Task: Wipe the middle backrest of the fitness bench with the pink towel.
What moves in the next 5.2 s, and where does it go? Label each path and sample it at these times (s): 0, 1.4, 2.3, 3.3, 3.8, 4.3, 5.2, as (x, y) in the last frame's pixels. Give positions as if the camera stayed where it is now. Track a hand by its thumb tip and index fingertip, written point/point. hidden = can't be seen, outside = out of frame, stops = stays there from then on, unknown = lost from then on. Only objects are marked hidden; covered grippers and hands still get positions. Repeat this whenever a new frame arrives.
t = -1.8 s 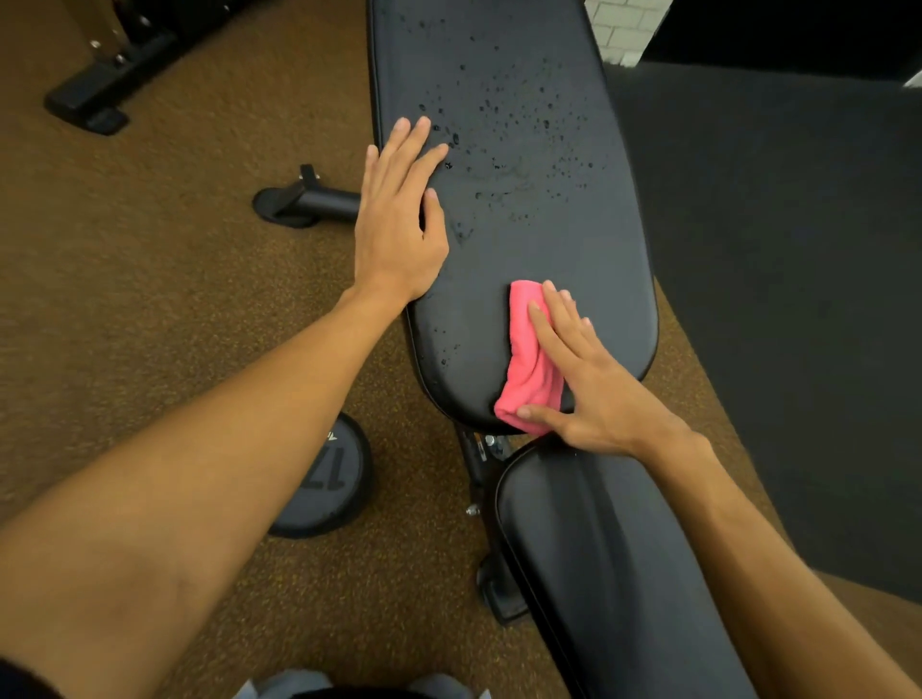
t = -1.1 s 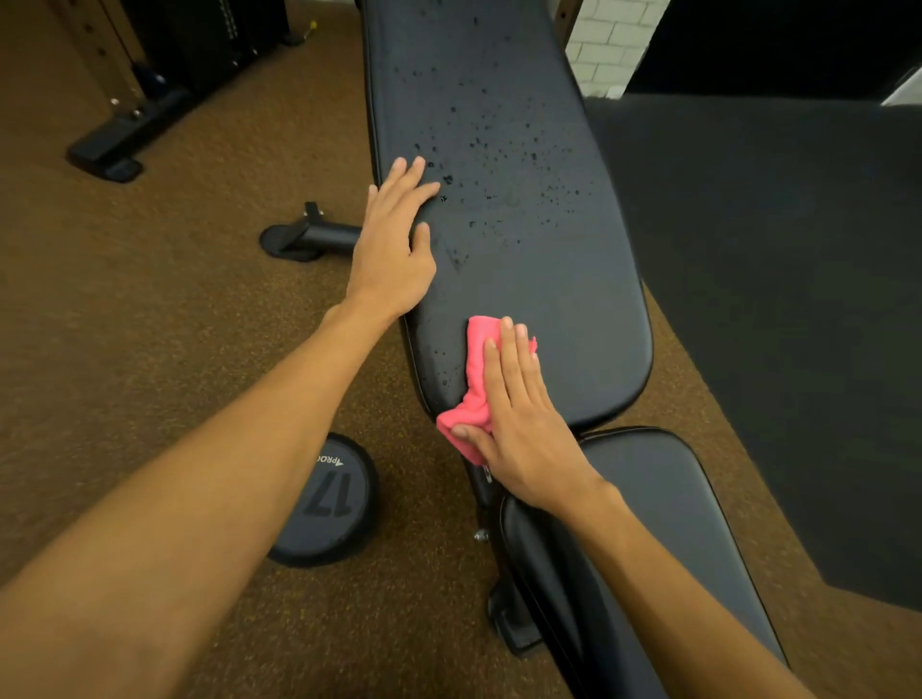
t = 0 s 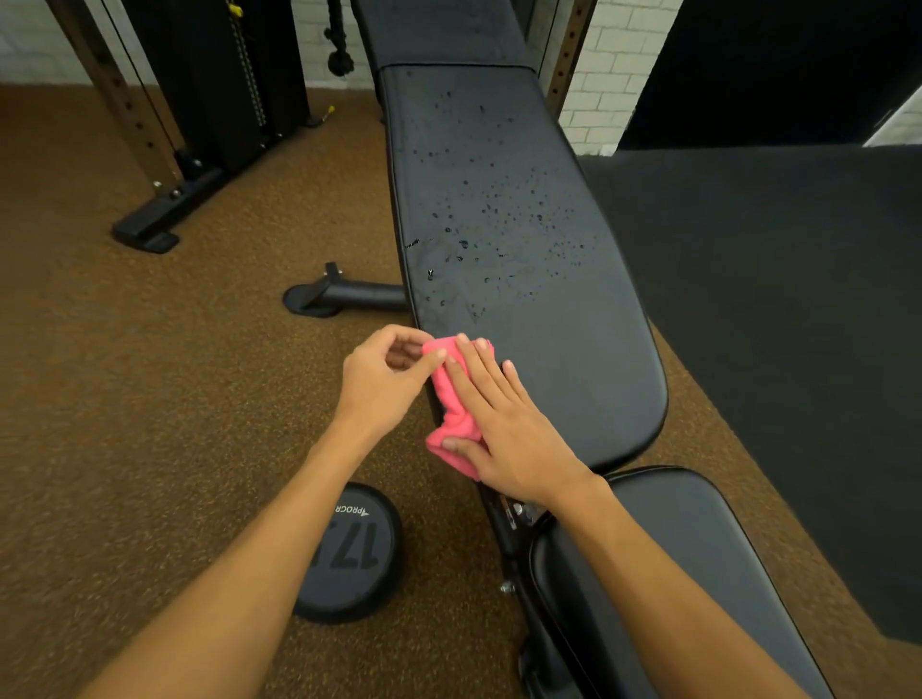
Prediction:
pink towel: (458, 404) (446, 411) (472, 462) (425, 309) (416, 288) (417, 285) (479, 361)
left hand: (440, 353)/(430, 344) (441, 381)/(404, 355) (425, 451)/(424, 436) (414, 283)/(385, 252) (403, 254)/(383, 234) (412, 264)/(382, 231) (479, 392)/(497, 342)
right hand: (441, 437)/(456, 354) (538, 362)/(555, 316) (539, 364)/(555, 320) (534, 341)/(546, 300) (538, 342)/(550, 299) (540, 341)/(550, 301) (572, 344)/(574, 308)

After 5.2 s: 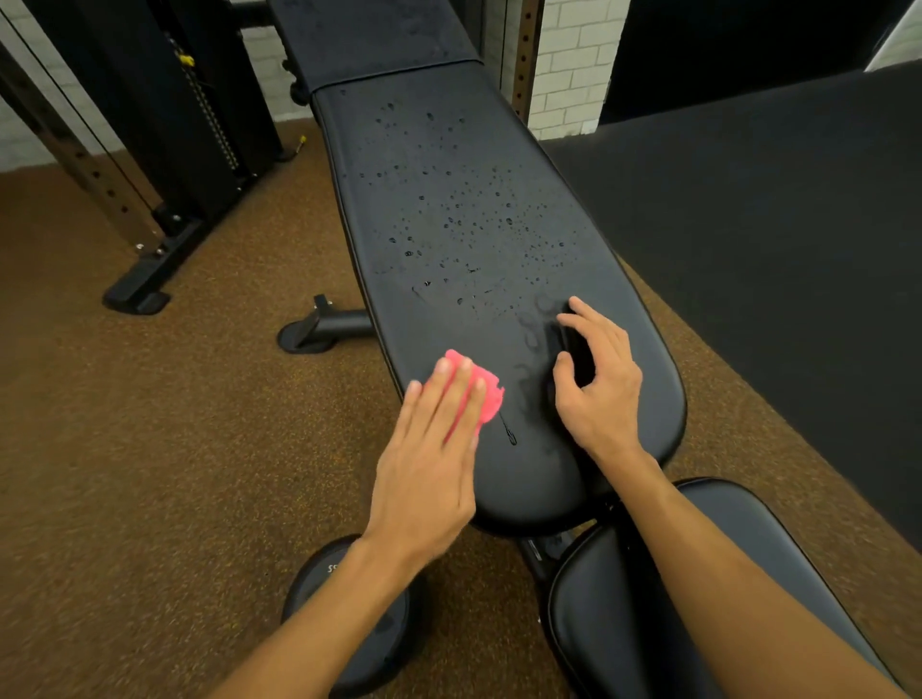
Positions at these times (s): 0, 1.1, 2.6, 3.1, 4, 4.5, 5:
pink towel: (461, 396) (517, 471) (401, 313) (376, 309) (446, 302) (461, 305) (475, 288)
left hand: (467, 430)/(477, 372) (507, 487)/(536, 438) (421, 320)/(360, 274) (377, 283)/(341, 264) (437, 331)/(452, 273) (454, 333)/(477, 276) (495, 310)/(507, 253)
right hand: (565, 357)/(561, 317) (568, 355)/(562, 322) (549, 354)/(555, 303) (549, 353)/(555, 302) (550, 354)/(555, 304) (555, 353)/(558, 302) (562, 349)/(569, 297)

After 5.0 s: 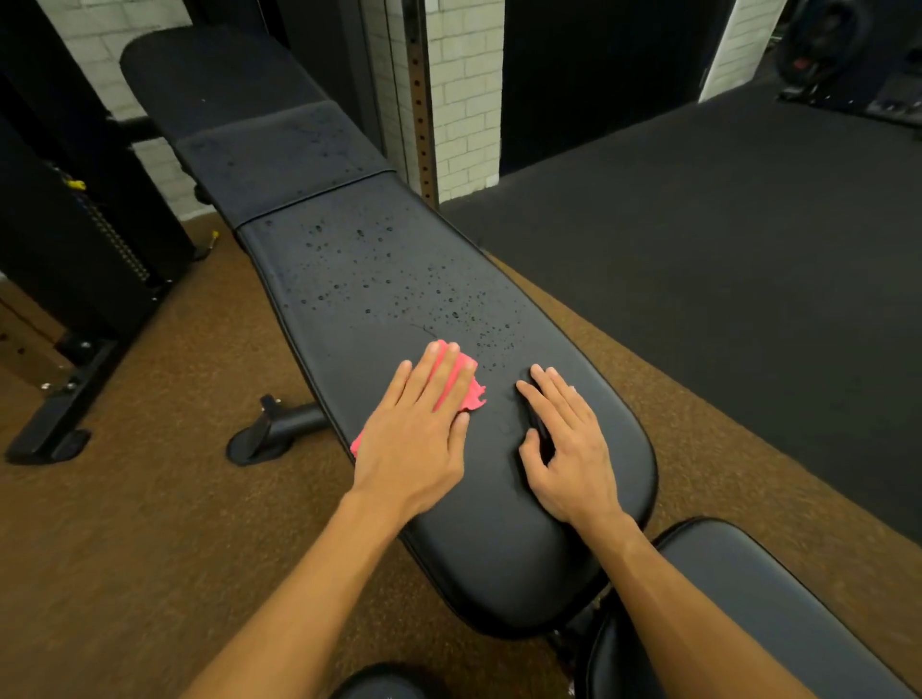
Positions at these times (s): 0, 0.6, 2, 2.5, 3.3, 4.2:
pink towel: (439, 392) (438, 403) (472, 378) (485, 413) (515, 419) (501, 408)
left hand: (463, 409)/(462, 353) (449, 421)/(455, 374) (486, 400)/(483, 342) (460, 438)/(458, 403) (502, 402)/(492, 369) (415, 366)/(423, 345)
right hand: (533, 428)/(526, 378) (545, 387)/(538, 343) (550, 375)/(548, 331) (510, 418)/(508, 375) (514, 421)/(519, 378) (488, 412)/(491, 370)

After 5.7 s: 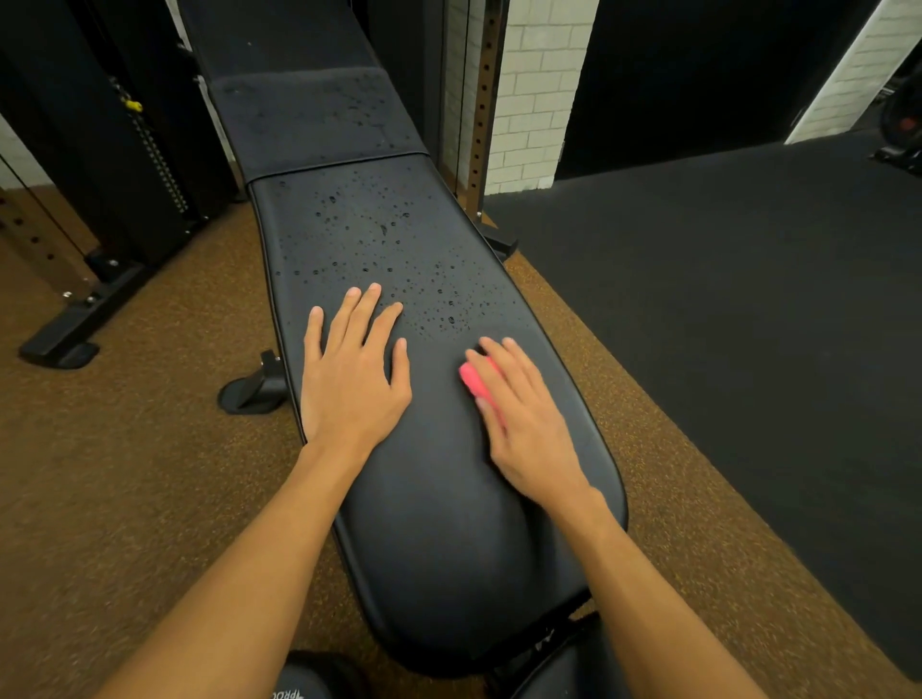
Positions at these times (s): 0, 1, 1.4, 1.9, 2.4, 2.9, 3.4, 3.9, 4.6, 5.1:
pink towel: (483, 386) (509, 357) (487, 371) (496, 362) (502, 343) (500, 312) (482, 298) (458, 322) (449, 357) (447, 329)
left hand: (397, 338)/(386, 297) (395, 335)/(386, 298) (396, 336)/(387, 298) (390, 334)/(380, 298) (383, 334)/(369, 296) (383, 332)/(369, 294) (384, 335)/(370, 295) (339, 323)/(330, 287) (332, 326)/(330, 290) (332, 328)/(332, 292)
right hand: (485, 390)/(477, 348) (506, 352)/(505, 316) (487, 369)/(477, 331) (493, 360)/(484, 322) (500, 342)/(496, 307) (497, 305)/(498, 278) (479, 294)/(481, 266) (456, 320)/(456, 288) (446, 356)/(441, 319) (447, 325)/(449, 294)

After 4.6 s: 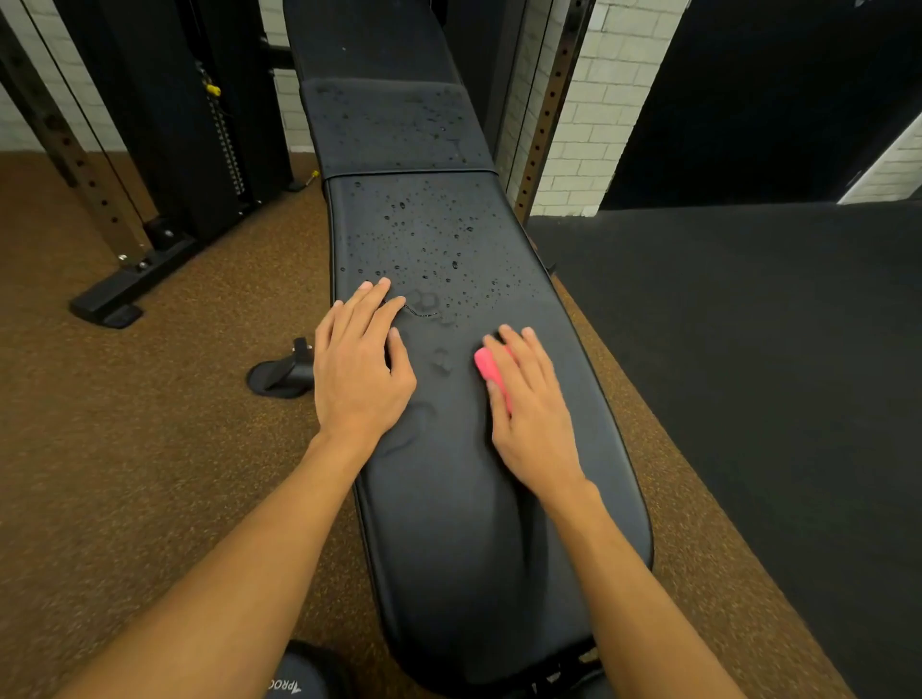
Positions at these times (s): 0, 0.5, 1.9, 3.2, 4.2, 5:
pink towel: (496, 375) (497, 347) (546, 351) (501, 309) (538, 293) (602, 363)
left hand: (388, 328)/(391, 293) (388, 329)/(392, 295) (411, 306)/(406, 278) (421, 291)/(408, 250) (419, 289)/(407, 251) (420, 294)/(405, 256)
right hand: (494, 374)/(493, 336) (499, 343)/(503, 312) (545, 349)/(550, 316) (501, 309)/(498, 272) (536, 291)/(540, 261) (591, 358)/(590, 348)

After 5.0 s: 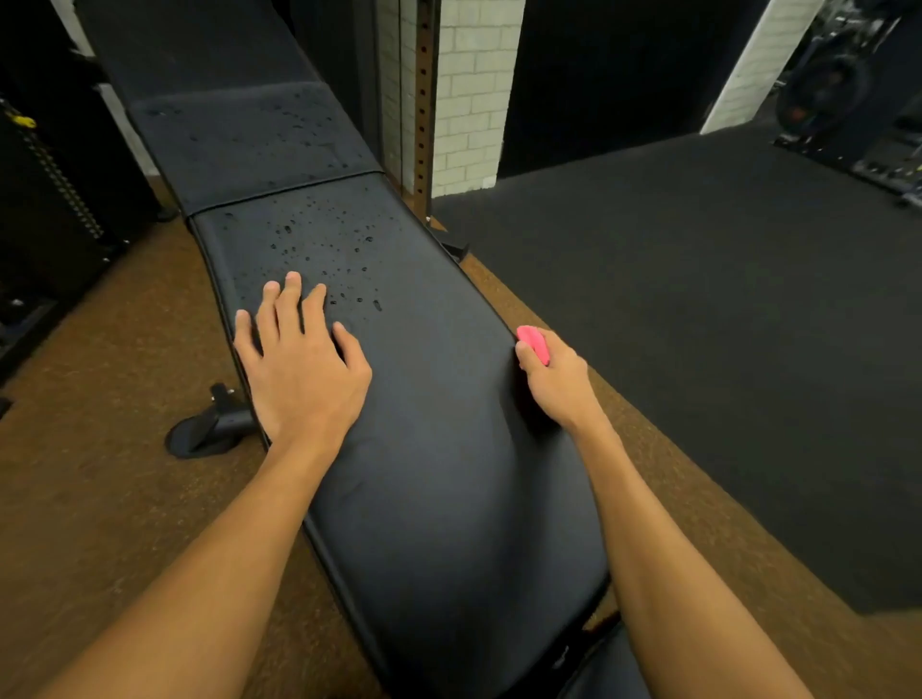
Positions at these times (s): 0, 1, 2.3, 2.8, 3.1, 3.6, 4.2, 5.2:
pink towel: (534, 344) (452, 246) (423, 287) (420, 264) (414, 296) (411, 285) (347, 273) (360, 330)
left hand: (332, 325)/(305, 287) (337, 320)/(312, 285) (295, 323)/(283, 283) (294, 322)/(284, 284) (293, 323)/(283, 283) (290, 325)/(273, 287) (282, 330)/(268, 291) (272, 335)/(266, 298)
right hand: (522, 343)/(520, 332) (441, 243)/(435, 239) (423, 290)/(423, 257) (422, 268)/(427, 237) (412, 297)/(405, 262) (407, 286)/(406, 252) (348, 281)/(346, 243) (363, 332)/(347, 296)

